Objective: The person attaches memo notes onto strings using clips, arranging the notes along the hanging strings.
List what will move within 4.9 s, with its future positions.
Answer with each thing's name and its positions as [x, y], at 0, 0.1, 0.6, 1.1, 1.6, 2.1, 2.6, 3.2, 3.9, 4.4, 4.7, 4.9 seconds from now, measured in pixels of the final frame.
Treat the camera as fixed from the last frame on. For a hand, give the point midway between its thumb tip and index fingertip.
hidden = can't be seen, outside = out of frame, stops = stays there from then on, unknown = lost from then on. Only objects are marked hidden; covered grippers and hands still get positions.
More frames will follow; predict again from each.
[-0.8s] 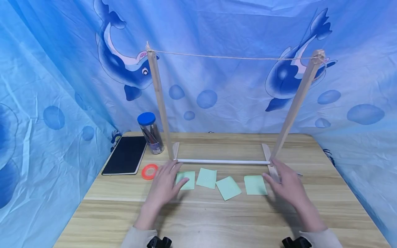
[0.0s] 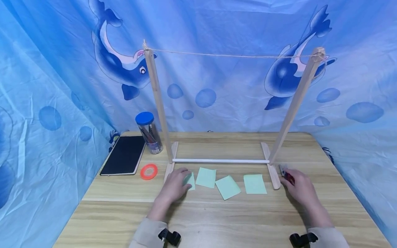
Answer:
green memo note: [189, 181] [190, 182] [189, 184] [187, 188] [186, 171] [185, 173] [182, 173] [184, 159] [182, 125] [178, 105] [173, 92] [172, 86]
gray clothespin: [282, 170] [283, 170] [285, 167] [287, 167] [289, 167] [292, 168] [289, 164] [278, 157] [248, 134] [225, 98] [216, 75] [203, 59]
left hand: [187, 181] [187, 180] [181, 179] [177, 180] [175, 175] [172, 172] [170, 171] [168, 157] [167, 122] [160, 93] [154, 80] [153, 73]
right hand: [281, 175] [282, 174] [285, 173] [285, 172] [290, 163] [295, 163] [288, 163] [276, 157] [246, 131] [223, 95] [214, 67] [201, 47]

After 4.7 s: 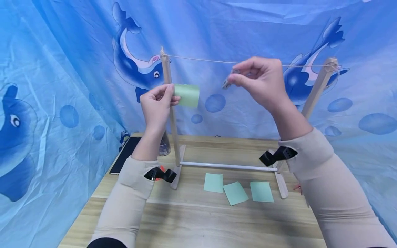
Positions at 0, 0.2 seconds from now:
gray clothespin: [229, 81] [218, 65]
right hand: [228, 73] [217, 54]

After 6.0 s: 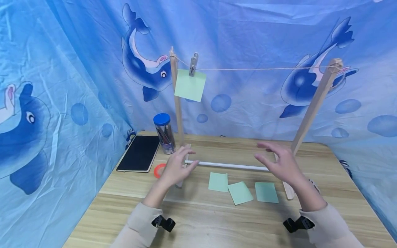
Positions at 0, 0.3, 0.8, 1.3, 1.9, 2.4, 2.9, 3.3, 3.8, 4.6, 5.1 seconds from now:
green memo note: [218, 182] [218, 182] [218, 182] [219, 182] [216, 181] [216, 180] [218, 181] [215, 190] [216, 192] [217, 188] [216, 178]
gray clothespin: hidden hidden hidden [313, 201] [317, 200] [320, 200] [323, 197] [318, 199] [319, 196] [322, 197] [323, 198]
left hand: [193, 158] [198, 165] [202, 171] [208, 175] [207, 177] [207, 181] [209, 181] [213, 182] [209, 187] [208, 184] [205, 181]
right hand: [255, 150] [270, 164] [306, 177] [309, 189] [314, 191] [314, 200] [320, 199] [322, 201] [323, 199] [329, 197] [332, 199]

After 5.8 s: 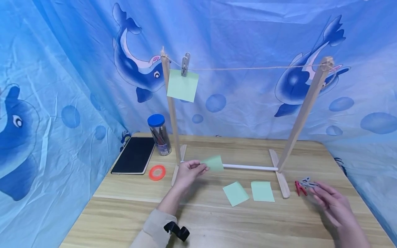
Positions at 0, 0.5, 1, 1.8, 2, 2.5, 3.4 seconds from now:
green memo note: [213, 164] [212, 160] [212, 157] [218, 140] [220, 137] [220, 125] [216, 100]
gray clothespin: [308, 184] [302, 180] [294, 171] [278, 145] [273, 139] [263, 124] [236, 60]
left hand: [202, 167] [200, 161] [200, 159] [204, 141] [206, 137] [204, 127] [200, 91]
right hand: [316, 187] [309, 180] [300, 173] [282, 144] [277, 137] [267, 121] [238, 48]

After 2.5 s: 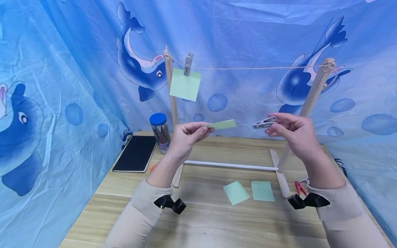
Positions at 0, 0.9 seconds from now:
green memo note: [222, 125] [218, 99]
gray clothespin: [264, 123] [238, 60]
left hand: [206, 126] [203, 90]
right hand: [268, 121] [241, 49]

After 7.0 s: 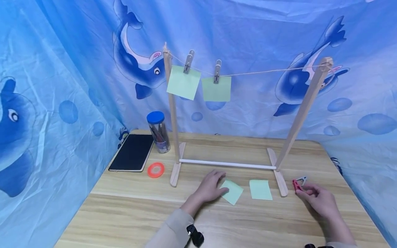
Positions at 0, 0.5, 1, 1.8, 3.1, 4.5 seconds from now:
green memo note: [231, 192] [228, 190] [221, 176] [227, 166] [228, 157] [244, 128]
red clothespin: [297, 186] [299, 186] [304, 185] [306, 178] [296, 176] [288, 107]
left hand: [225, 183] [222, 186] [213, 173] [216, 167] [217, 158] [231, 114]
right hand: [299, 190] [300, 190] [307, 184] [310, 179] [300, 174] [289, 105]

